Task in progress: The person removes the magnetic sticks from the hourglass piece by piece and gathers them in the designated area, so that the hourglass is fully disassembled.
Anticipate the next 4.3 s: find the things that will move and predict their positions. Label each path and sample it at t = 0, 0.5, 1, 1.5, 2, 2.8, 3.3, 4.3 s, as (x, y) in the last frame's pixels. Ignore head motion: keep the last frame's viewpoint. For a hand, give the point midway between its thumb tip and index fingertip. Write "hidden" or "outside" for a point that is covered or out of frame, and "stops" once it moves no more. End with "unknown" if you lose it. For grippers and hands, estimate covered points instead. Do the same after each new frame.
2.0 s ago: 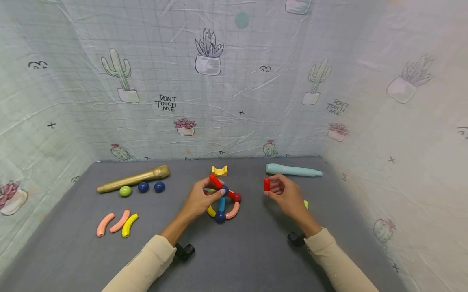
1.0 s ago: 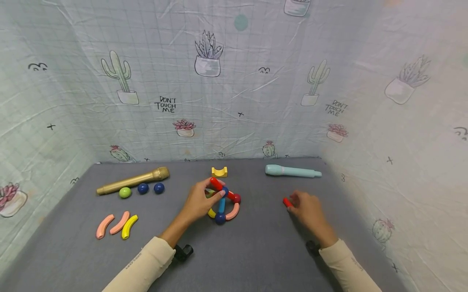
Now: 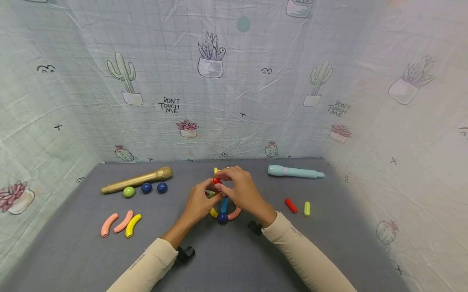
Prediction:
short red magnetic stick: (217, 182) (217, 182) (228, 179) (250, 182) (287, 190) (298, 199) stops
dark blue magnetic ball: (222, 218) (222, 218) (222, 218) (222, 218) (222, 218) (222, 218) (227, 219) (234, 219)
left hand: (223, 189) (222, 189) (224, 190) (224, 190) (225, 193) (226, 195) (229, 195) (231, 194)
right hand: (214, 182) (213, 182) (225, 174) (248, 176) (285, 185) (293, 190) (246, 193) (228, 196)

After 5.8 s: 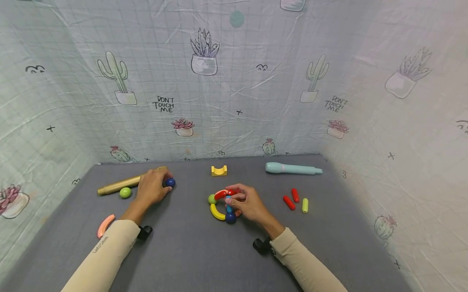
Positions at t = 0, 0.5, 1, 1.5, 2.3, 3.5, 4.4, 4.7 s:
short blue magnetic stick: (229, 204) (228, 205) (229, 204) (229, 204) (229, 204) (238, 200) (287, 191) (285, 190)
left hand: (170, 182) (171, 182) (201, 195) (225, 209) (229, 210) (215, 201) stops
right hand: (224, 196) (224, 196) (227, 194) (227, 194) (228, 194) (237, 204) (288, 195) (281, 191)

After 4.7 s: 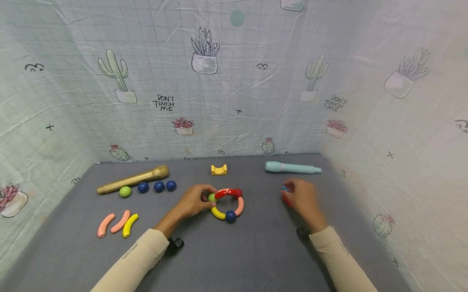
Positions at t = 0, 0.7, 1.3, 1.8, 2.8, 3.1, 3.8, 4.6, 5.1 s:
short red magnetic stick: (233, 192) (233, 191) (240, 187) (271, 188) (282, 193) stops
short red magnetic stick: (221, 194) (221, 194) (221, 194) (221, 194) (221, 194) (221, 194) (220, 194) (221, 195) (236, 192)
right hand: (281, 190) (229, 195) (238, 191) (268, 190) (263, 186) (235, 191) (218, 196) (222, 194) (234, 187)

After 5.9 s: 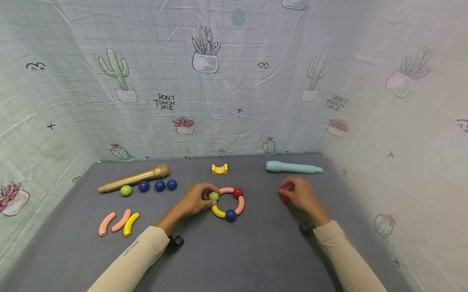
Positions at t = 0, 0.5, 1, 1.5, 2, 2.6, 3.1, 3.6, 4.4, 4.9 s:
curved pink magnetic stick: (241, 205) (239, 201) (238, 203) (238, 208) (238, 208) (237, 211) (231, 218) (233, 218) (185, 211) (152, 214)
curved pink magnetic stick: (226, 190) (225, 185) (224, 186) (233, 186) (233, 184) (240, 187) (240, 192) (243, 194) (247, 201) (246, 207)
red magnetic ball: (238, 192) (237, 189) (236, 188) (239, 191) (243, 193) (244, 200) (241, 209) (241, 210) (239, 211) (234, 215)
green magnetic ball: (214, 196) (213, 191) (212, 189) (220, 187) (221, 184) (231, 183) (232, 188) (237, 188) (242, 188) (245, 195)
curved yellow magnetic stick: (217, 212) (215, 205) (219, 207) (218, 197) (217, 188) (221, 185) (222, 185) (225, 184) (233, 181) (237, 184)
dark blue magnetic ball: (230, 215) (228, 210) (228, 208) (226, 209) (219, 206) (212, 198) (212, 193) (212, 189) (221, 182) (225, 184)
left hand: (216, 198) (215, 192) (229, 209) (229, 211) (222, 209) (214, 201) (223, 207) (231, 219) (186, 211) (153, 215)
right hand: (280, 190) (261, 190) (235, 205) (233, 210) (236, 200) (240, 204) (237, 209) (238, 211) (242, 197) (241, 201)

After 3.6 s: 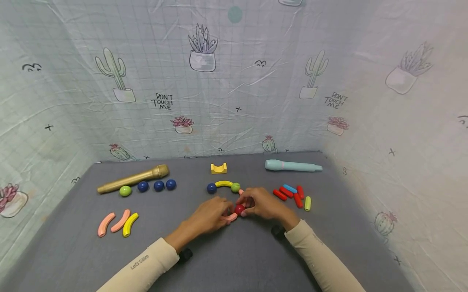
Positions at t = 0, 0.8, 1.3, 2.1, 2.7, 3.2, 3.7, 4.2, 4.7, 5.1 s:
curved pink magnetic stick: (231, 217) (183, 211) (150, 214) (145, 218) (140, 222) stops
curved pink magnetic stick: (241, 193) (246, 200) (245, 207) (235, 217) (229, 219) (227, 220) (226, 222) (224, 223) (221, 222) (224, 220)
red magnetic ball: (240, 209) (238, 210) (233, 214) (221, 216) (215, 215) (212, 216) (196, 189) (188, 175) stops
green magnetic ball: (235, 187) (241, 187) (244, 194) (243, 203) (239, 207) (239, 209) (238, 212) (237, 213) (234, 215) (232, 215)
curved yellow magnetic stick: (224, 183) (232, 180) (236, 183) (240, 188) (239, 191) (239, 192) (240, 194) (241, 196) (240, 205) (239, 208)
dark blue magnetic ball: (211, 188) (220, 182) (224, 183) (232, 184) (232, 187) (233, 188) (235, 190) stops
left hand: (230, 218) (185, 210) (152, 215) (181, 212) (218, 220) (216, 219) (199, 192) (190, 178) (201, 183) (224, 219)
right hand: (237, 211) (241, 197) (240, 201) (237, 206) (235, 210) (234, 212) (236, 216) stops

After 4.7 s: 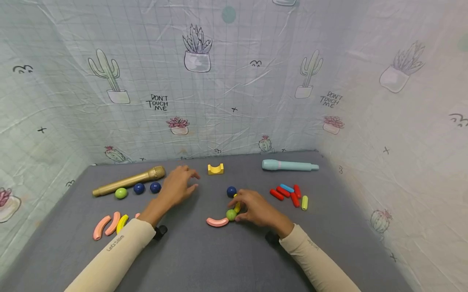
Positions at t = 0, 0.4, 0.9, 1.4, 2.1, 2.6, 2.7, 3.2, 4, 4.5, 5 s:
curved pink magnetic stick: (217, 222) (221, 220) (213, 219) (167, 220) (143, 227) (139, 235) stops
green magnetic ball: (231, 215) (229, 215) (228, 215) (228, 216) (226, 217) (215, 218) (211, 216) (204, 211) (186, 190) (175, 177) (175, 177)
curved yellow magnetic stick: (237, 205) (236, 208) (236, 210) (238, 206) (238, 207) (230, 216) (226, 217) (221, 217) (215, 219) (212, 224) (183, 227)
dark blue magnetic ball: (232, 191) (233, 192) (236, 193) hidden hidden (237, 202) (236, 204) (235, 208) (230, 214) (223, 217) (221, 215)
left hand: (197, 184) (221, 219) (216, 221) (173, 221) (154, 226) (205, 219) (211, 219) (208, 212) (194, 192) (212, 226) (191, 229)
right hand: (230, 215) (230, 217) (228, 217) (233, 205) (231, 209) (229, 210) (229, 210) (228, 213) (227, 217) (221, 219) (218, 217)

